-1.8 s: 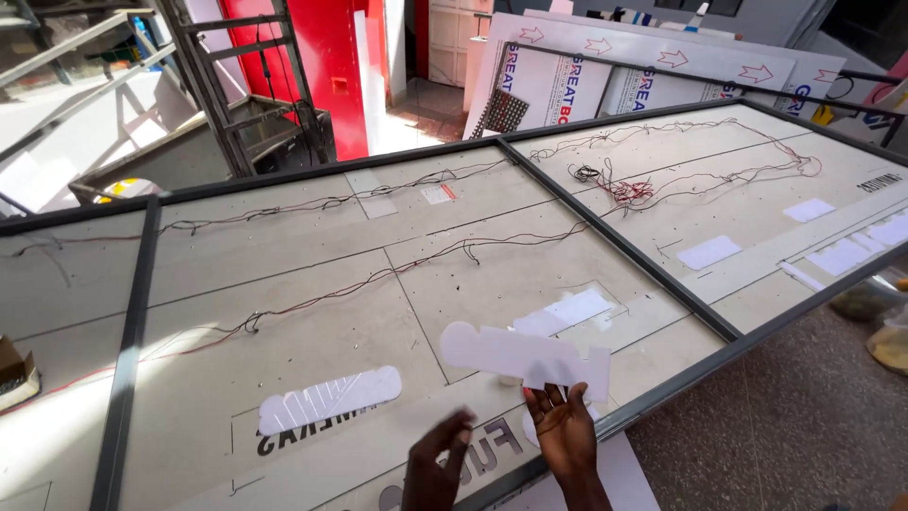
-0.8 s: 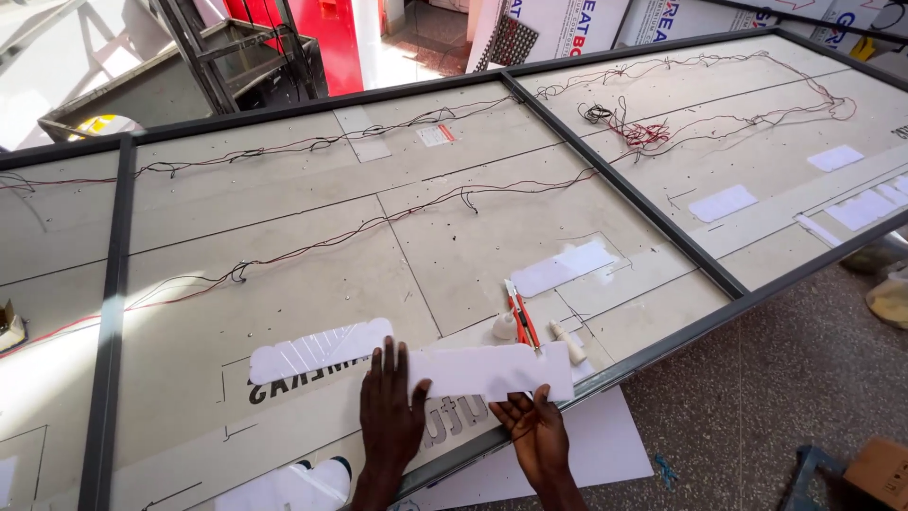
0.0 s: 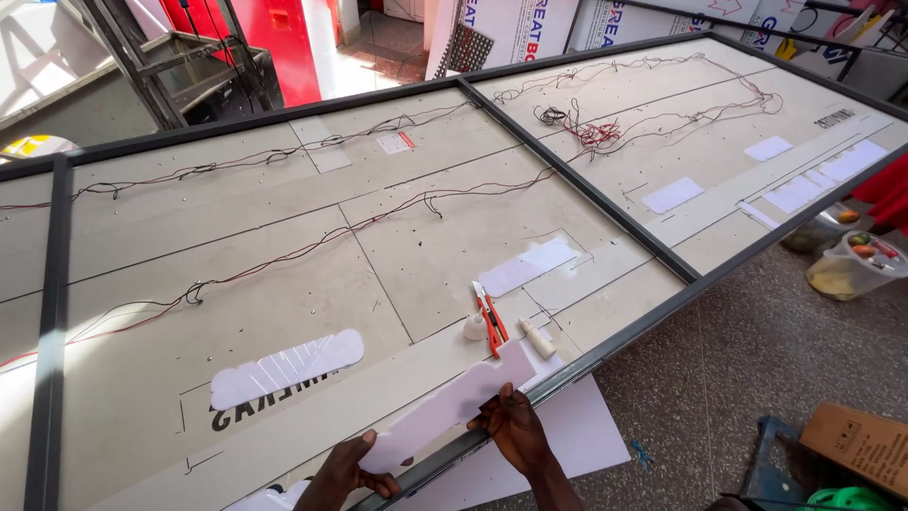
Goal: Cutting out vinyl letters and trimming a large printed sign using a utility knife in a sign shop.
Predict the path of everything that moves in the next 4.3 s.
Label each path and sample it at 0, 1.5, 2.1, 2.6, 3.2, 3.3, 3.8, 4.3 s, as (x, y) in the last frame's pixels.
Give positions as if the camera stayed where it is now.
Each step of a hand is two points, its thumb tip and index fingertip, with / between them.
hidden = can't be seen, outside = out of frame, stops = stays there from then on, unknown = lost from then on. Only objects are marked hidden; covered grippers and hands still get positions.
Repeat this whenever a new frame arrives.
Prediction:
white cut-out plastic piece: (447, 409) (364, 357) (360, 355) (370, 356) (357, 362) (368, 364) (464, 442) outside
orange utility knife: (491, 319) (488, 319) (508, 300) (520, 327) (518, 349) (517, 358) (605, 466) outside
left hand: (375, 429)/(403, 452) (347, 414)/(372, 405) (349, 415)/(374, 402) (366, 424)/(371, 393) (404, 447)/(397, 401) (418, 454)/(410, 402) outside/(507, 488) outside
right hand: (508, 388)/(502, 404) (492, 343)/(497, 327) (501, 334)/(524, 312) (501, 342)/(508, 327) (489, 377)/(499, 356) (487, 386)/(496, 373) (568, 496)/(568, 478) outside

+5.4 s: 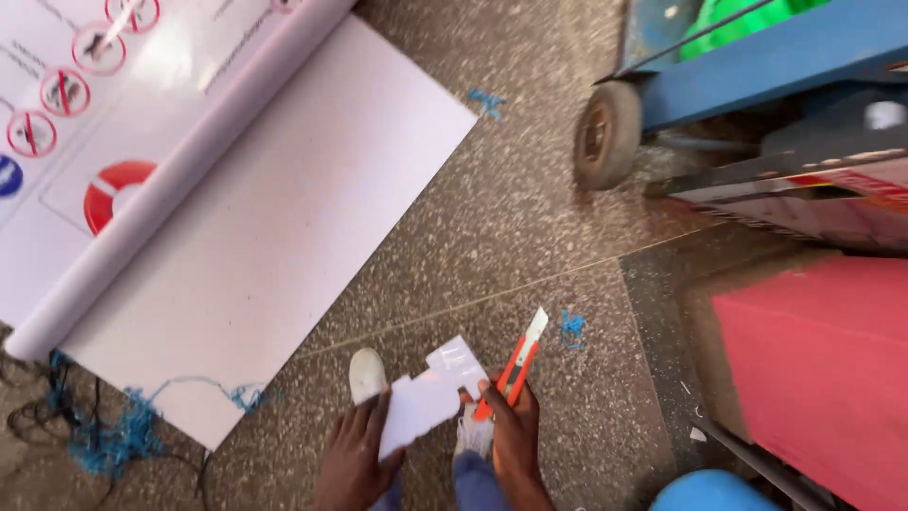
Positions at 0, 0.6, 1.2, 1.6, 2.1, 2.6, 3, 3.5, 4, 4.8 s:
white cut-out plastic piece: (427, 396) (352, 344) (325, 279) (374, 252) (397, 254) (398, 254) (394, 253) (394, 264) (391, 256) (334, 251)
orange utility knife: (514, 366) (468, 330) (405, 279) (421, 287) (433, 289) (433, 289) (446, 306) (420, 296) (431, 303) (439, 291)
left hand: (404, 450)/(385, 392) (345, 387)/(323, 349) (321, 322)/(300, 279) (381, 295)/(355, 267) (395, 293)/(376, 266) (395, 292)/(377, 268) (395, 294)/(376, 268) (393, 294)/(374, 276) (393, 293)/(374, 277) (336, 296)/(322, 276)
right hand: (481, 383)/(490, 380) (456, 349)/(458, 349) (404, 295)/(408, 285) (422, 298)/(426, 292) (433, 301)/(437, 294) (437, 301)/(439, 296) (444, 314)/(447, 304) (418, 303)/(419, 285) (427, 313)/(427, 306) (433, 302)/(434, 297)

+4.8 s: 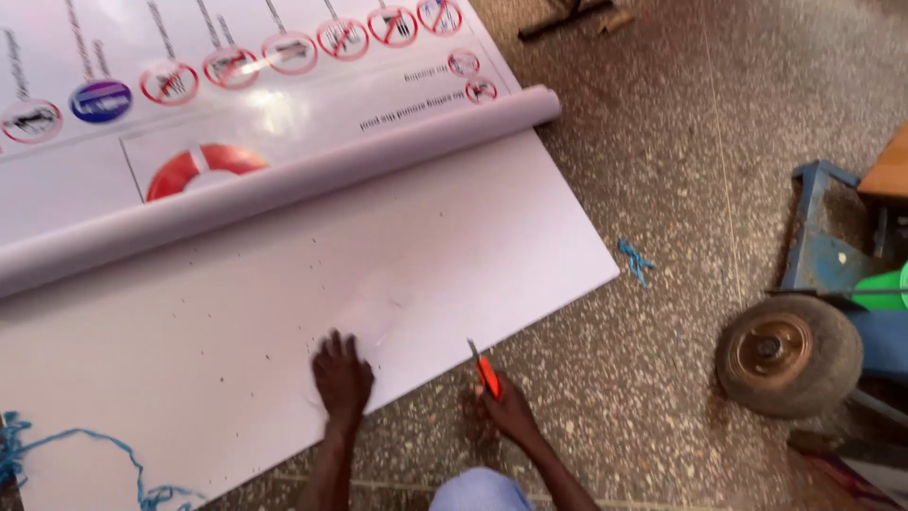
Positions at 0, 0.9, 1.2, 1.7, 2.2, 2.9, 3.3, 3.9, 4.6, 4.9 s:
white cut-out plastic piece: (369, 312) (293, 334) (293, 334) (293, 334) (293, 334) (293, 334) (307, 327) (323, 329) (418, 301) (414, 319)
orange utility knife: (487, 373) (491, 309) (490, 370) (490, 372) (449, 366) (455, 365) (439, 352) (451, 336) (503, 336) (525, 313)
left hand: (361, 363)/(350, 335) (349, 392)/(343, 362) (451, 394)/(451, 366) (447, 393)/(449, 365) (326, 344)/(337, 342) (381, 399)/(378, 358) (315, 387)/(271, 345) (324, 386)/(293, 373) (377, 333)/(381, 296) (365, 338)/(369, 316)
right hand: (478, 386)/(479, 382) (478, 315)/(480, 311) (486, 386)/(494, 386) (484, 384)/(492, 391) (442, 376)/(445, 370) (453, 382)/(449, 362) (436, 349)/(413, 341) (449, 324)/(432, 319) (496, 329)/(487, 313) (529, 308)/(504, 287)

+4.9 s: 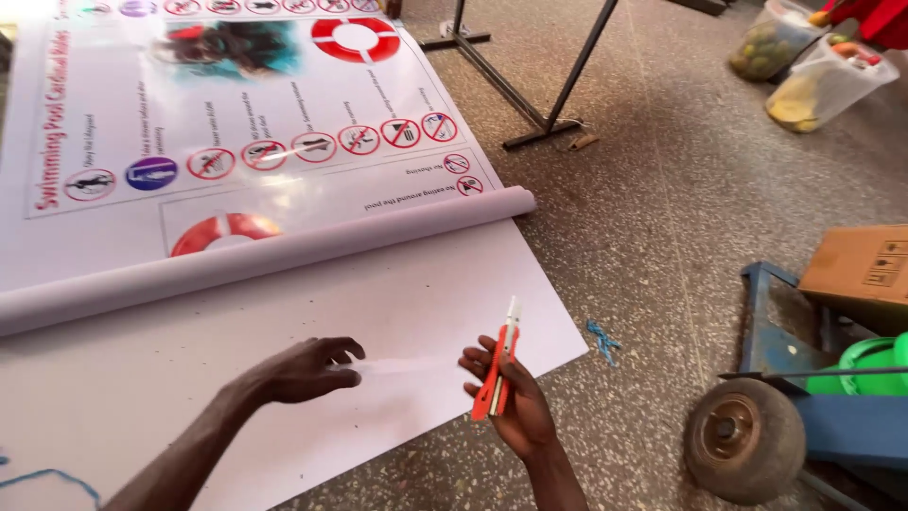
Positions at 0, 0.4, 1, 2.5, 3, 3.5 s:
white cut-out plastic piece: (402, 369) (371, 368) (382, 402) (481, 386) hidden hidden
orange utility knife: (498, 363) (473, 370) (499, 352) outside hidden hidden
left hand: (357, 376)/(362, 361) (325, 380)/(329, 394) (339, 410)/(360, 423) outside/(330, 480) unknown
right hand: (501, 358)/(482, 341) (474, 362)/(460, 354) (502, 354)/(480, 337) (760, 64)/(677, 58) unknown

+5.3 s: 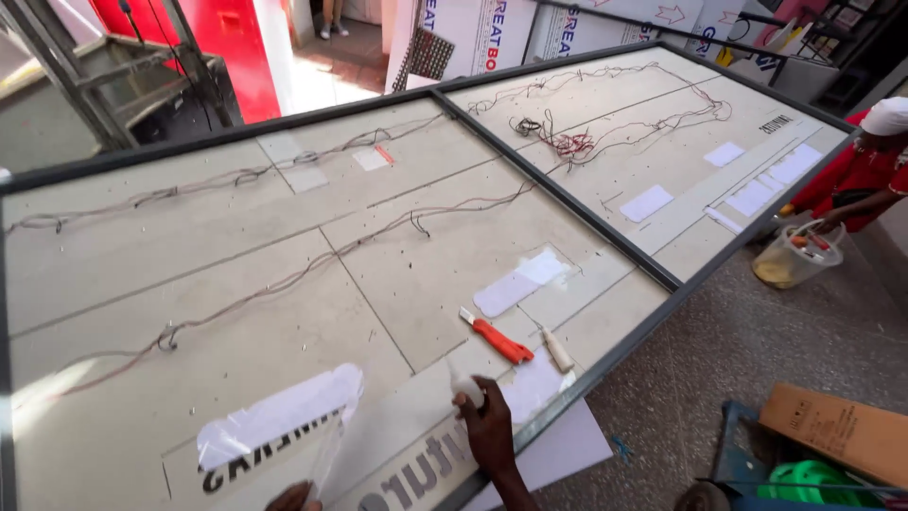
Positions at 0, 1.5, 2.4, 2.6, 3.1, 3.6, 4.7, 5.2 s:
white cut-out plastic piece: hidden (372, 413) (306, 438) stops
orange utility knife: (497, 338) (497, 338) (497, 332) (508, 358) (537, 386) (509, 407) (522, 382) (521, 385)
small translucent glue bottle: (465, 387) (500, 388) (434, 384) stops
right hand: (459, 391)/(465, 382) (487, 395)/(491, 375) (503, 335)/(497, 318) (519, 354)/(500, 348) (526, 404)/(524, 383) (498, 415)/(497, 402) (507, 388)/(509, 382) (506, 385)/(505, 390)

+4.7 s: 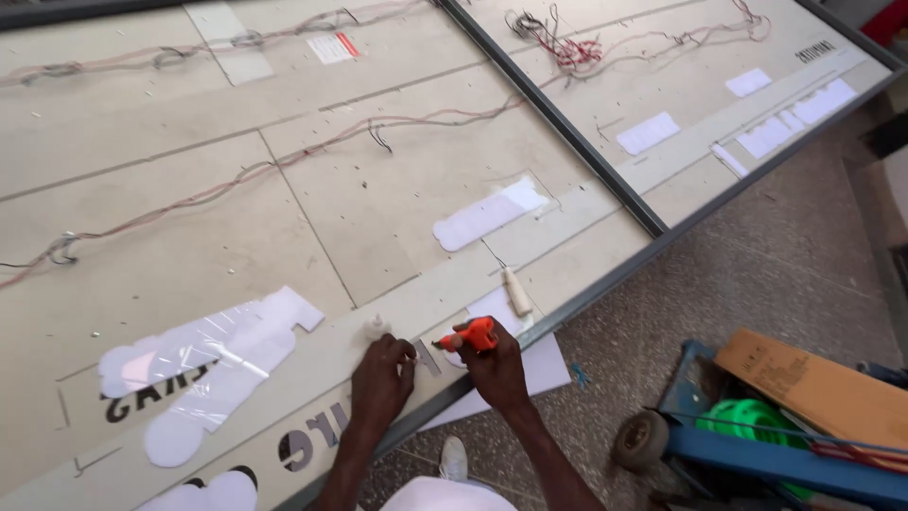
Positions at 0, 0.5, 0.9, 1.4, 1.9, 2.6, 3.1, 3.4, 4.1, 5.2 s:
orange utility knife: (468, 336) (466, 339) (475, 343) (465, 351) (453, 366) (469, 359) (467, 359) (452, 354) (447, 351) (417, 381)
left hand: (409, 362)/(413, 360) (420, 357)/(420, 360) (428, 354)/(424, 361) (416, 370)/(418, 367) (418, 376)/(429, 372) (420, 371)/(421, 367) (388, 389)/(396, 374) (389, 389)/(394, 379) (364, 389)/(370, 381) (395, 414)/(407, 401)
right hand: (452, 340)/(458, 333) (453, 337)/(453, 340) (470, 337)/(466, 340) (450, 350)/(452, 355) (435, 368)/(438, 364) (452, 362)/(451, 353) (448, 368)/(448, 357) (428, 366)/(436, 358) (422, 359)/(430, 357) (397, 395)/(413, 394)

